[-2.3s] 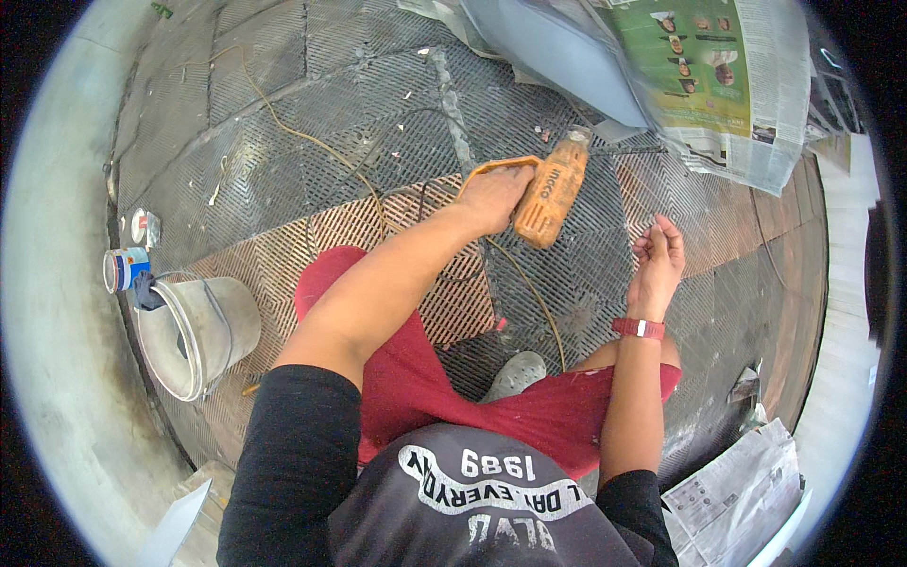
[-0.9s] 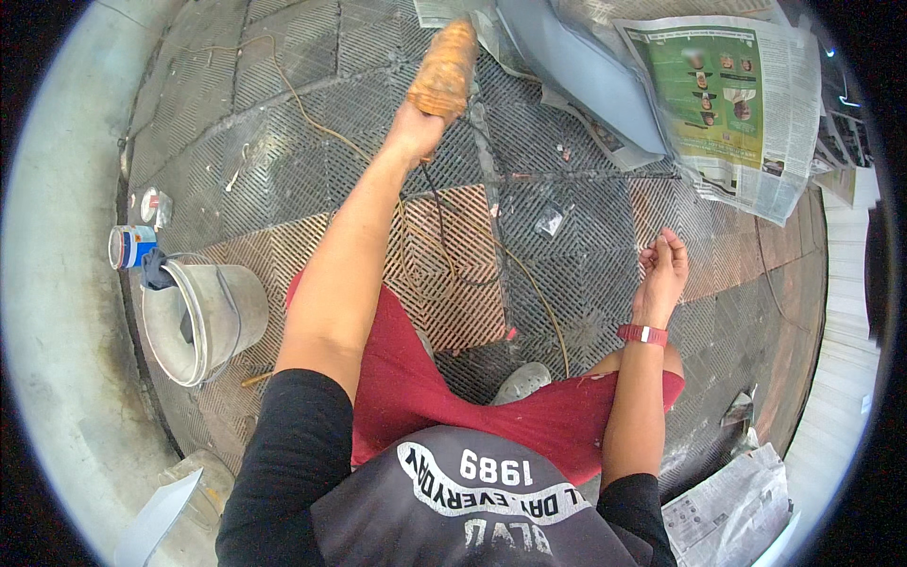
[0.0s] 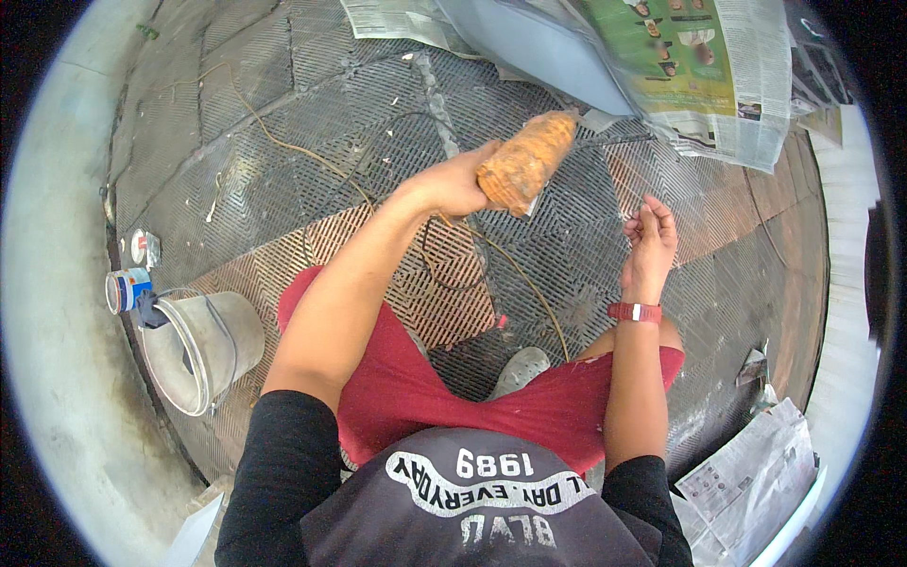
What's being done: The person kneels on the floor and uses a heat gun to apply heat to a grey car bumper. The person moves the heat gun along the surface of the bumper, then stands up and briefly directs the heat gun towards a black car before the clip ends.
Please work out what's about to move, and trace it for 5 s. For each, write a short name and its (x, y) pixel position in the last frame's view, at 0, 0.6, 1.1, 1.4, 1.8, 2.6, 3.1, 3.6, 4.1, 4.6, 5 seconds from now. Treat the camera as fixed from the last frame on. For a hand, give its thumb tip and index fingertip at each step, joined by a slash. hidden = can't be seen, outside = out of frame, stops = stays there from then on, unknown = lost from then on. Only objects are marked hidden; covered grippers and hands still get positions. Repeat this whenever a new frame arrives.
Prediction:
orange heat gun: (524, 163) (564, 158) (421, 103) (395, 87) (490, 102) (459, 93) (371, 47) (337, 36) (357, 56) (351, 35) (362, 65)
left hand: (514, 206)/(513, 154) (552, 209)/(558, 173) (437, 167)/(438, 145) (420, 149)/(419, 128) (498, 168)/(500, 145) (467, 160)/(473, 133) (398, 101)/(400, 73) (361, 57)/(367, 44) (381, 70)/(383, 66) (360, 63)/(372, 57) (381, 79)/(381, 84)

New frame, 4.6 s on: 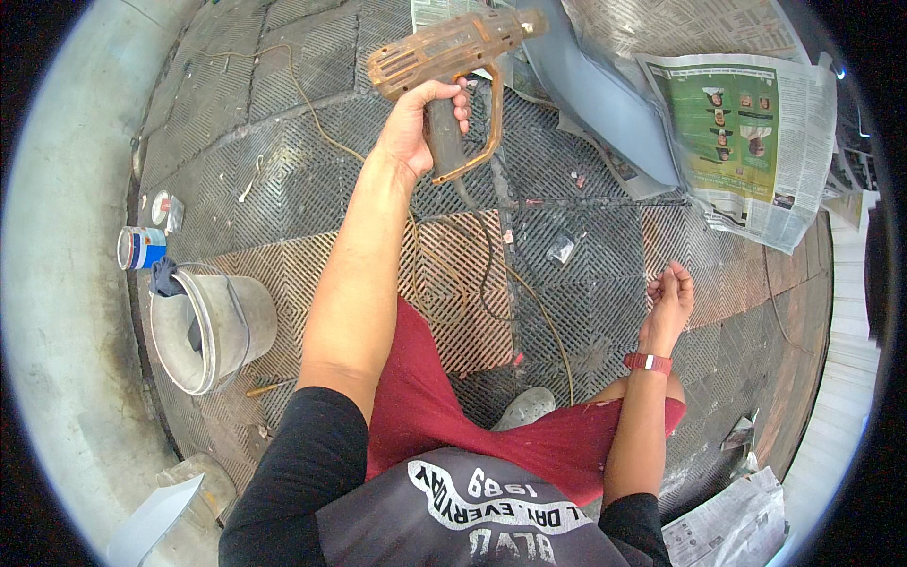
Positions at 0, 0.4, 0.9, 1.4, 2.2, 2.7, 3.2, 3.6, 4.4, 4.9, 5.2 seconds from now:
orange heat gun: (448, 57) (445, 87) (437, 73) (453, 86) (454, 103) (530, 182) (603, 243) (579, 226) (433, 111) (484, 135) (540, 175)
left hand: (452, 87)/(462, 84) (461, 106)/(459, 110) (458, 90)/(461, 94) (466, 113)/(468, 114) (480, 134)/(471, 121) (523, 216)/(516, 176) (585, 265)/(585, 237) (556, 250)/(565, 217) (454, 156)/(443, 133) (487, 196)/(490, 166) (523, 226)/(529, 194)
right hand: (669, 269)/(670, 263) (669, 269)/(671, 263) (669, 271)/(671, 264) (668, 269)/(670, 262) (668, 266)/(669, 260) (672, 269)/(674, 262) (678, 276)/(680, 268) (682, 277)/(683, 270) (658, 254)/(660, 247) stops

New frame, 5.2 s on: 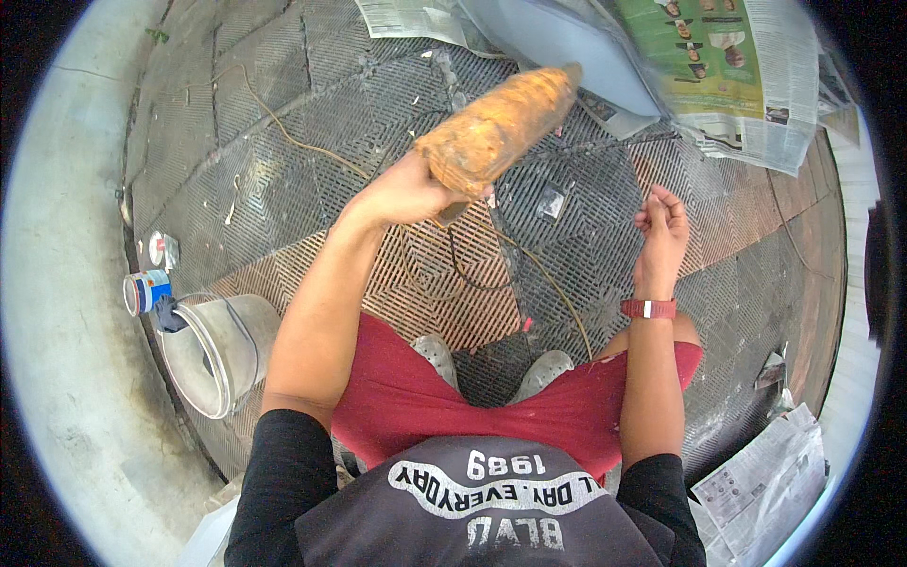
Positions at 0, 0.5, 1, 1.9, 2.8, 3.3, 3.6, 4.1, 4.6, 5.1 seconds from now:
orange heat gun: (496, 130) (429, 72) (342, 36) (366, 36) (516, 169) (581, 180) (496, 149) (380, 69) (357, 40) (473, 99)
left hand: (488, 188)/(489, 153) (436, 133)/(438, 104) (373, 69)/(379, 51) (397, 70)/(404, 53) (500, 200)/(501, 162) (558, 215)/(565, 171) (484, 203)/(485, 161) (407, 114)/(405, 95) (391, 88)/(386, 62) (467, 162)/(466, 127)
right hand: (652, 196)/(652, 188) (656, 197)/(656, 190) (656, 198)/(657, 190) (661, 200)/(660, 194) (668, 211)/(669, 203) (675, 212)/(675, 204) (666, 203)/(665, 195) (651, 194)/(651, 185) (658, 199)/(659, 192) (660, 200)/(660, 193)

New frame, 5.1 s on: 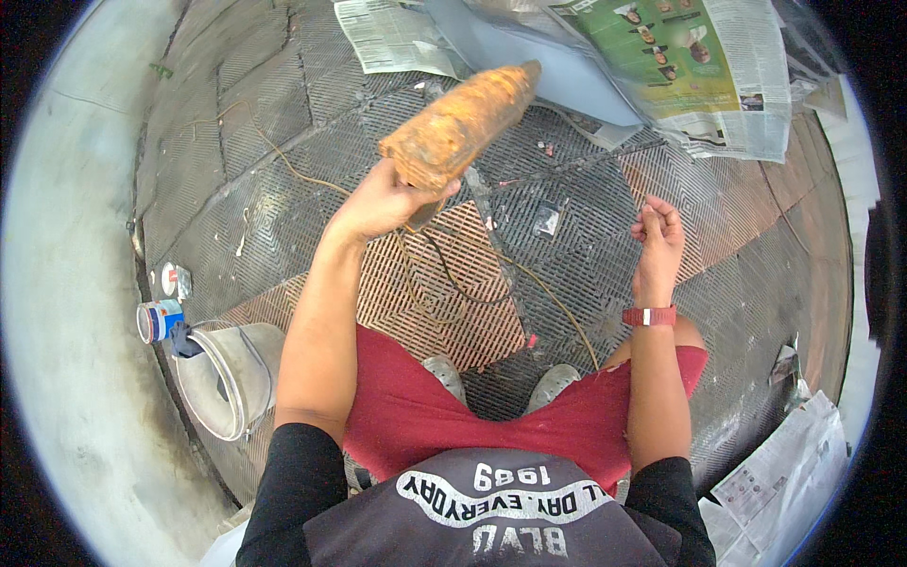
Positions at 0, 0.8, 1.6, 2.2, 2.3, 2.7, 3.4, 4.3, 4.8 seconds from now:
orange heat gun: (458, 128) (539, 191) (372, 96) (490, 176) (523, 191) (614, 206) (668, 226) (673, 216) (666, 216)
left hand: (456, 186)/(454, 154) (505, 227)/(519, 193) (398, 126)/(399, 112) (479, 219)/(486, 191) (510, 239)/(518, 207) (563, 267)/(581, 220) (517, 127)/(497, 73) (549, 152)/(552, 99) (410, 148)/(368, 131)
right hand: (647, 206)/(647, 199) (669, 215)/(668, 208) (654, 209)/(655, 202) (588, 234)/(583, 228) (553, 258)/(550, 249) (560, 264)/(564, 243) (626, 241)/(633, 241) (644, 248)/(642, 246) (623, 230)/(625, 231)

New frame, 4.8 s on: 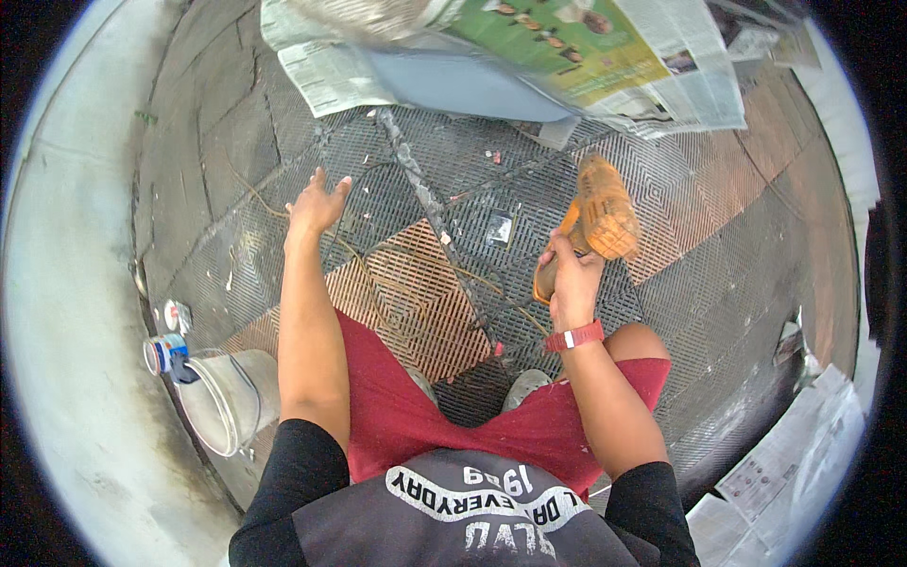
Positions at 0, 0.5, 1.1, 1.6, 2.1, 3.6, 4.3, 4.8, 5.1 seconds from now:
orange heat gun: (604, 208) (432, 201) (322, 141) (330, 139) (347, 172) (387, 196) (386, 190) (464, 210) (401, 168)
left hand: (349, 181)/(315, 170) (342, 192)/(320, 176) (287, 186)/(271, 178) (252, 189)/(236, 180) (258, 186)/(244, 177) (269, 180)/(253, 170) (275, 178)/(259, 168) stops
right hand: (556, 230)/(561, 231) (449, 253)/(457, 213) (343, 189)/(344, 150) (352, 176)/(353, 145) (369, 218)/(369, 176) (401, 252)/(407, 208) (379, 245)/(384, 230) (425, 237)/(440, 221) (379, 222)/(395, 192)

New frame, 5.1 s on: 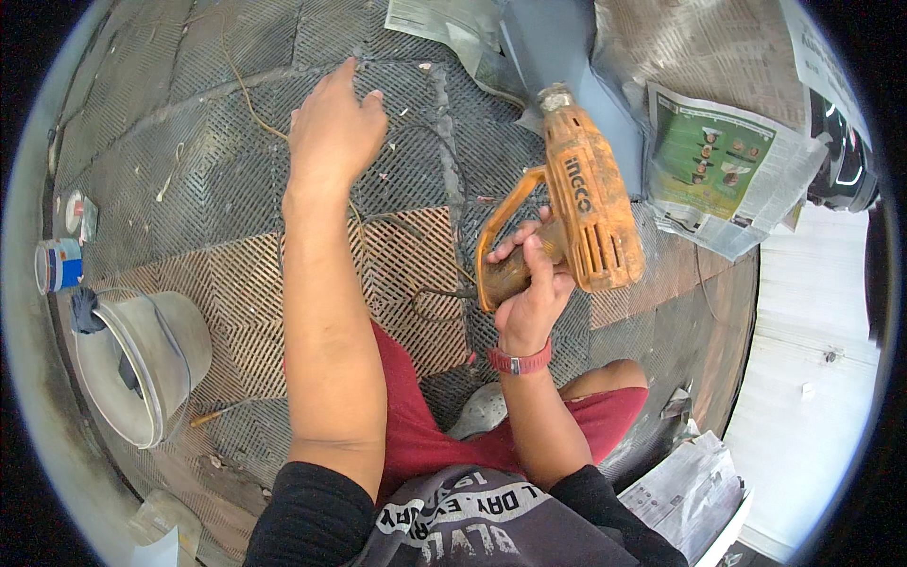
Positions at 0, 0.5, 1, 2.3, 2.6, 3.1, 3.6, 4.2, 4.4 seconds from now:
orange heat gun: (584, 198) (624, 250) (649, 276) (571, 248) (509, 185) (444, 80) (478, 89) (594, 231) (580, 254)
left hand: (373, 92)/(344, 61) (382, 97)/(354, 61) (398, 104)/(369, 69) (402, 111)/(372, 69) (390, 110)/(358, 69) (374, 107)/(342, 68) (367, 103)/(337, 68) (390, 105)/(363, 67) (411, 116)/(387, 74)
right hand: (531, 235)/(545, 208) (582, 254)/(582, 242) (626, 275)/(618, 273) (537, 264)/(557, 256) (486, 217)/(508, 205) (437, 116)/(464, 94) (464, 150)/(499, 114) (548, 291)/(568, 262) (558, 305)/(567, 286)

